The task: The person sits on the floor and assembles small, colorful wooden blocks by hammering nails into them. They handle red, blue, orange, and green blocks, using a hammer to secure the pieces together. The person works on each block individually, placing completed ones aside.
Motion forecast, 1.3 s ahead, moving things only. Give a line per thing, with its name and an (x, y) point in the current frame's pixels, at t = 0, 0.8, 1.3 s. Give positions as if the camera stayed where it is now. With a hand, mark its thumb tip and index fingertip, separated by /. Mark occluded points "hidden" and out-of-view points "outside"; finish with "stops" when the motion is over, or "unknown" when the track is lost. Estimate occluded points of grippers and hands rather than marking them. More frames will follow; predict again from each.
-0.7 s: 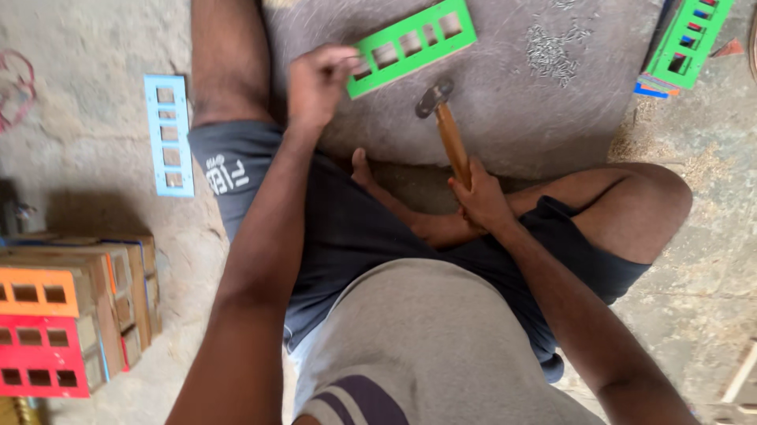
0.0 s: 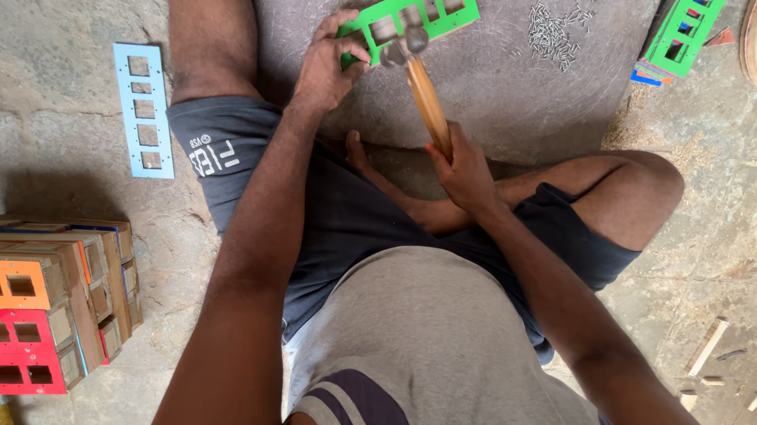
green block with square cutouts: (408, 21) (415, 30) outside
wooden-handled hammer: (427, 97) (420, 75) (441, 144)
left hand: (366, 69)/(368, 61) (351, 70)/(352, 12) (435, 70)/outside
right hand: (429, 146)/(437, 132) (432, 127)/(442, 115) (436, 178)/(447, 178)

